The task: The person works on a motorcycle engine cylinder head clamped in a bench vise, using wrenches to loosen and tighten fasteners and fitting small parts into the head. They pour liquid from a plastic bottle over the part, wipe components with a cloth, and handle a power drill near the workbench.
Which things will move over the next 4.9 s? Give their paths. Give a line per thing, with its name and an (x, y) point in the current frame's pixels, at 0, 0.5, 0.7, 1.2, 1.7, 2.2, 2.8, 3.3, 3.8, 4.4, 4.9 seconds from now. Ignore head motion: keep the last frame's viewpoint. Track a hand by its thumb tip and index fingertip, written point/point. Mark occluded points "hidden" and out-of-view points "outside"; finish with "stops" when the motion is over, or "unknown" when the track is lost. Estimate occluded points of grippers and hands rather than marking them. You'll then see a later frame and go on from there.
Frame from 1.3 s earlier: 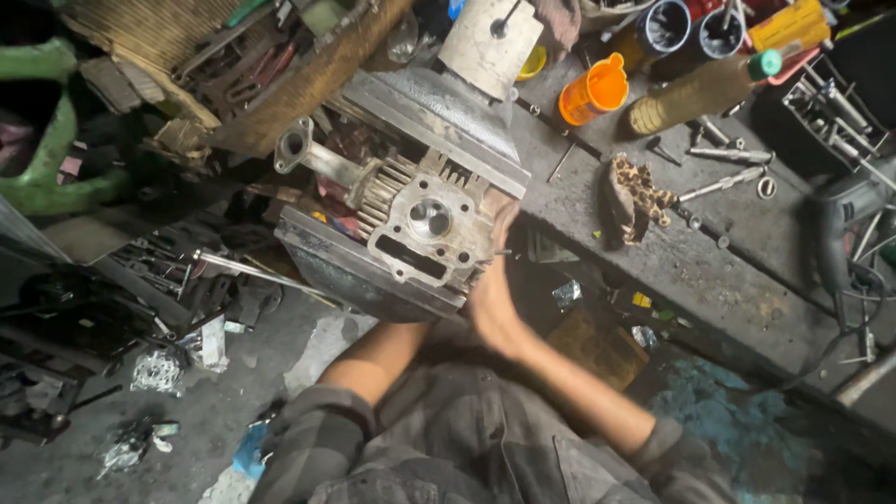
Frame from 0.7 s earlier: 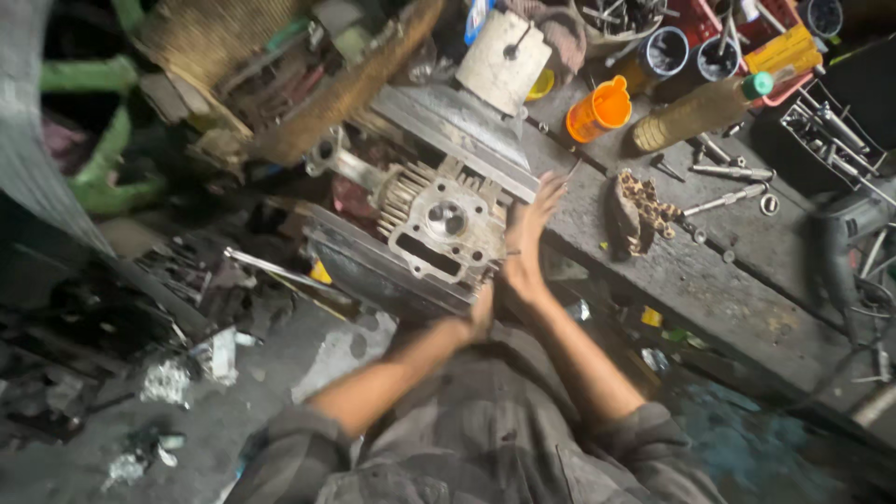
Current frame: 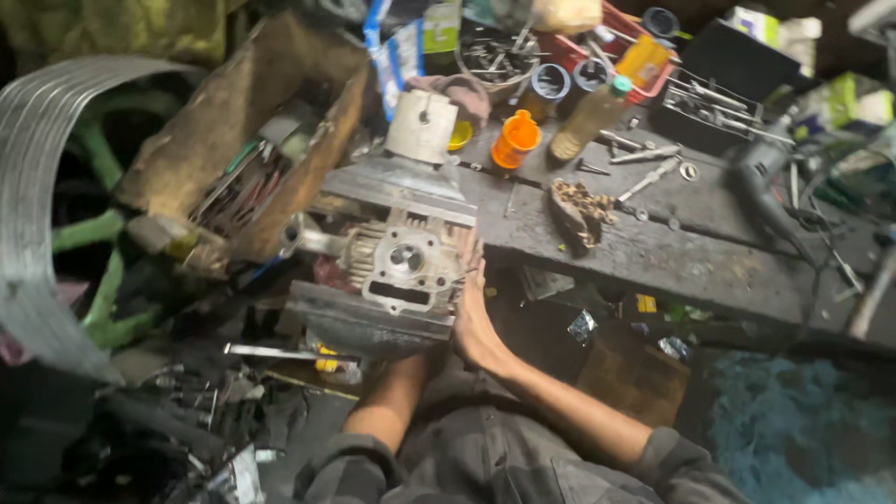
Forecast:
leopard-print cloth: (581, 211) (570, 199) (564, 211) (588, 315) (686, 328) (590, 176) (566, 189) stops
gray corded power drill: (767, 185) (767, 185) (767, 185) (767, 185) (767, 185) (767, 185) (757, 166) (828, 195) (756, 228) (728, 240) (738, 243)
left hand: (426, 258)/(461, 238) (456, 334)/(472, 330) (475, 340)/(483, 330) (573, 282)/(582, 273) (694, 322)/(679, 323) (606, 190)/(601, 160) (645, 244)/(647, 225) (712, 219)/(713, 214) (758, 191)/(739, 192) (698, 236)/(687, 244) (705, 244)/(691, 250)
right hand: (455, 255)/(468, 215) (564, 228)/(589, 193) (580, 240)/(587, 221) (622, 364)/(607, 339) (746, 340)/(703, 342) (686, 276)/(673, 267) (723, 206)/(785, 169) (802, 256)/(836, 208) (735, 296)/(757, 224) (744, 195)/(735, 182) (744, 117)/(729, 112)

